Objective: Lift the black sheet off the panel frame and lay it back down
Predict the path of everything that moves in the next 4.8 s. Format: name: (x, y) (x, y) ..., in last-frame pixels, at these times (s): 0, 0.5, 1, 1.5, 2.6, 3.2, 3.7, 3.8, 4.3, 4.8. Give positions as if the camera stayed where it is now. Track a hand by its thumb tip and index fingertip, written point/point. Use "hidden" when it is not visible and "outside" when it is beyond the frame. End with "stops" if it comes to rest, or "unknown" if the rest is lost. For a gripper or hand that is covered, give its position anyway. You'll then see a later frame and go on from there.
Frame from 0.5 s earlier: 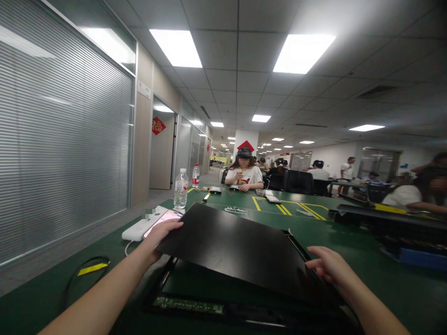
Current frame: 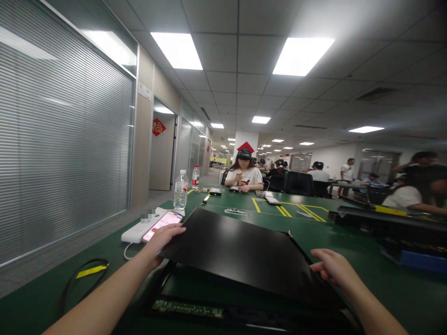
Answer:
thin black sheet: (239, 249) (239, 250) (241, 253) stops
left hand: (187, 228)/(185, 226) (187, 229)/(185, 226) (192, 235)/(191, 233) (192, 236)/(192, 236) (191, 240)/(193, 240) (192, 240)/(196, 236) stops
right hand: (312, 251)/(311, 253) (311, 252)/(310, 254) (313, 253)/(313, 254) (314, 254)/(312, 256) (312, 255)/(310, 258) stops

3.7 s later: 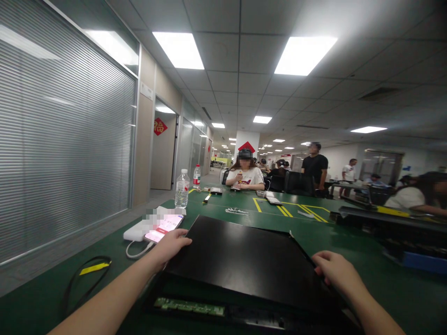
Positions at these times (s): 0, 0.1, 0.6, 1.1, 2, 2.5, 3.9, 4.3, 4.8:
left hand: (193, 241)/(197, 235) (193, 241)/(197, 236) (193, 241)/(197, 236) (193, 239)/(197, 234) (195, 234)/(197, 231) (192, 243)/(191, 244) (195, 270)/(204, 247) (188, 296)/(207, 257) (186, 301)/(208, 260)

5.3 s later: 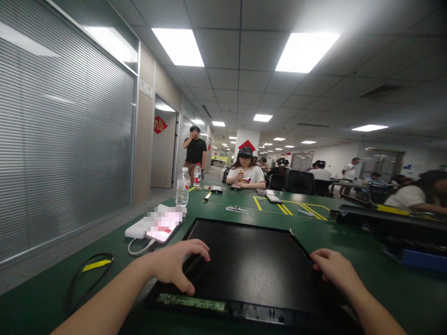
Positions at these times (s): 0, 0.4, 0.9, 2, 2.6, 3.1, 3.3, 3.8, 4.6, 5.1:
thin black sheet: (242, 262) (242, 262) (243, 262) (243, 263) (241, 261) (241, 258) (243, 251) (244, 245) (243, 249) (244, 252)
black panel frame with green circuit board: (242, 266) (242, 266) (242, 266) (242, 266) (242, 266) (241, 262) (243, 255) (245, 249) (243, 261) (242, 265)
left hand: (191, 296)/(209, 262) (191, 296)/(209, 262) (201, 260)/(208, 257) (180, 247)/(192, 239) (178, 248)/(190, 237) (177, 249)/(190, 234) (180, 241)/(189, 224) (183, 222)/(185, 217) (195, 232)/(195, 226) (191, 239)/(197, 230)
right hand: (313, 255)/(311, 259) (314, 255)/(312, 259) (312, 255)/(310, 260) (314, 255)/(312, 260) (318, 263)/(316, 266) (320, 268)/(314, 263) (321, 267)/(315, 262) (323, 268)/(316, 263) (321, 269)/(314, 263) (319, 267)/(314, 263)

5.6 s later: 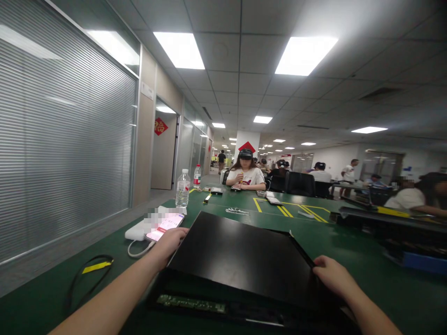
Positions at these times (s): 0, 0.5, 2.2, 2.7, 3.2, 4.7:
thin black sheet: (244, 253) (243, 249) hidden (340, 244) (343, 245) (342, 248)
left hand: (189, 237)/(197, 233) (199, 231)/(199, 228) (186, 218)/(190, 223) (192, 223)/(194, 230) (197, 230)/(196, 232) (201, 242)/(201, 240)
right hand: (317, 269)/(313, 265) (311, 259)/(311, 258) unknown

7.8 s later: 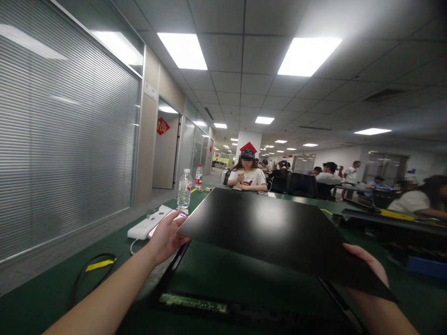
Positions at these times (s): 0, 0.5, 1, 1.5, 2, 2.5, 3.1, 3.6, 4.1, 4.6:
thin black sheet: (269, 229) (249, 238) (245, 241) (247, 242) (247, 245) (248, 250) (247, 254) stops
left hand: (184, 213)/(195, 218) (185, 219)/(186, 217) (188, 219)/(188, 217) (194, 223)/(196, 218) (196, 225)/(197, 220) (197, 237)/(199, 233) (200, 237)/(199, 238) (199, 240)/(200, 240) (199, 240)/(202, 238) (199, 242)/(204, 236)
right hand: (339, 246)/(334, 242) (315, 255)/(304, 250) (314, 255)/(307, 250) (321, 256)/(316, 247) (320, 257)/(316, 252) (323, 262)/(319, 253) (321, 261)/(316, 253) (322, 260)/(318, 255) (321, 258)/(316, 257) (320, 258)/(317, 259)

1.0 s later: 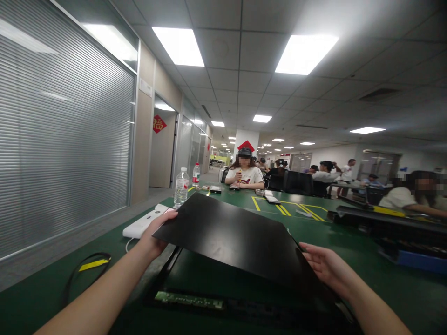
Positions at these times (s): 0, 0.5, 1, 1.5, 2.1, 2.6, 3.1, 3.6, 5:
thin black sheet: (236, 236) (238, 238) (239, 240) (239, 245) (239, 249) stops
left hand: (179, 215)/(179, 213) (185, 219)/(188, 214) (187, 221)/(188, 217) (188, 233)/(191, 229) (191, 233)/(191, 234) (191, 236)/(192, 237) (190, 236)/(193, 234) (190, 238)/(196, 232) (191, 234)/(190, 231)
right hand: (304, 249)/(298, 244) (310, 250)/(307, 242) (310, 251)/(307, 246) (313, 256)/(310, 248) (311, 255)/(307, 248) (312, 254)/(308, 249) (311, 252)/(307, 251) (311, 252)/(308, 254) (311, 256)/(308, 257)

